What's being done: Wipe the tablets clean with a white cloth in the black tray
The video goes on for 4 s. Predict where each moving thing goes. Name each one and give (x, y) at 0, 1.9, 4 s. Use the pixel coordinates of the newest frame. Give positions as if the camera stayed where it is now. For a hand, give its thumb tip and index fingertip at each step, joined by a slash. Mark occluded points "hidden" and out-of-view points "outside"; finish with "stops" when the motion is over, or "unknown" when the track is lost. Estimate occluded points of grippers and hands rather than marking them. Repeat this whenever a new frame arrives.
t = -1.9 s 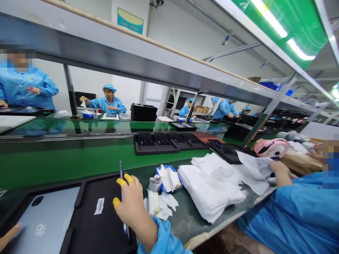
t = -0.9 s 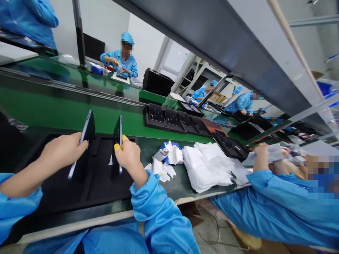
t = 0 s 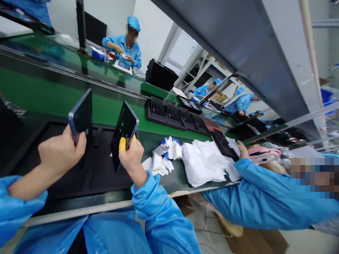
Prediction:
silver-blue tablet: (82, 127) (76, 133) (66, 148)
silver-blue tablet: (124, 134) (119, 136) (122, 146)
left hand: (82, 133)/(70, 132) (69, 144)/(79, 136) (91, 178)/(93, 167)
right hand: (123, 139)/(125, 142) (126, 146)/(124, 147) (97, 146)/(105, 136)

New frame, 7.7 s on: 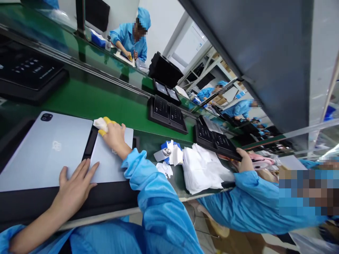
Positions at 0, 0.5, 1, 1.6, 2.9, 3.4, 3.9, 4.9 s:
folded white cloth: (100, 125) (108, 118) (95, 163) (126, 137) (120, 159) (106, 136) (91, 144) (0, 170)
left hand: (91, 178)/(97, 165) (92, 178)/(97, 165) (57, 185)/(55, 171) (81, 184)/(82, 171) (89, 179)/(91, 166) unknown
right hand: (102, 129)/(108, 124) (106, 126)/(111, 122) (104, 166)/(102, 158) (123, 146)/(126, 138) (122, 166)/(121, 155) (108, 144)/(110, 137) (94, 155)/(97, 139) (25, 174)/(29, 167)

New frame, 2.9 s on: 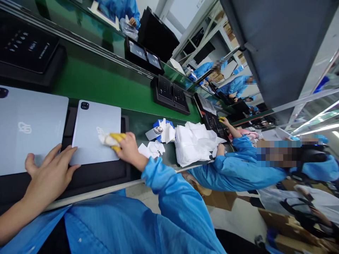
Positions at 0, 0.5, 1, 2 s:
folded white cloth: (108, 140) (88, 115) (72, 125) outside
right hand: (111, 147)/(109, 136) (92, 125)/(94, 118) (75, 137)/(75, 119) outside

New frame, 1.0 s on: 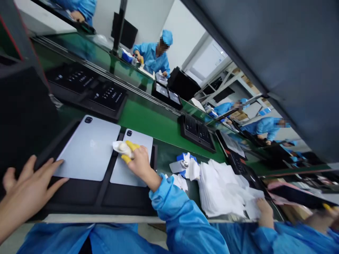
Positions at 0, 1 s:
folded white cloth: (121, 147) (57, 160)
left hand: (60, 175)/(60, 161) (43, 176)/(41, 164)
right hand: (121, 157)/(124, 143) (68, 166)/(71, 160)

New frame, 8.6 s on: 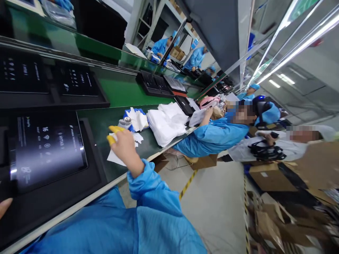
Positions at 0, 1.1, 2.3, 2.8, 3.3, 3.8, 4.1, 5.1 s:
folded white cloth: (140, 121) (139, 120) outside (47, 99) outside (20, 194) (12, 141) (50, 150)
right hand: (107, 136)/(108, 128) (140, 120)/(146, 117) (5, 121)/(17, 106) (57, 108)/(62, 97) (26, 161)/(27, 152) (49, 191)/(44, 185) (38, 149)/(41, 144) (66, 161)/(68, 154)

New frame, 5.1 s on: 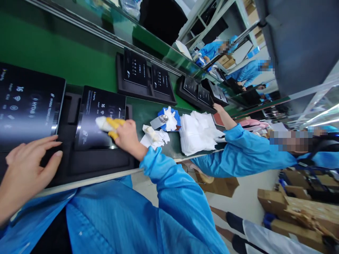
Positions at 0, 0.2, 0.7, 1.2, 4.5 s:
folded white cloth: (103, 124) (95, 144) (72, 82) (117, 87) (81, 84)
left hand: (63, 153)/(64, 145) (78, 150)/(79, 138) (81, 149)/(82, 133) (81, 148)/(81, 135) unknown
right hand: (109, 137)/(110, 132) (106, 147)/(104, 139) (81, 93)/(86, 91) (121, 92)/(125, 88) (86, 90)/(95, 88)

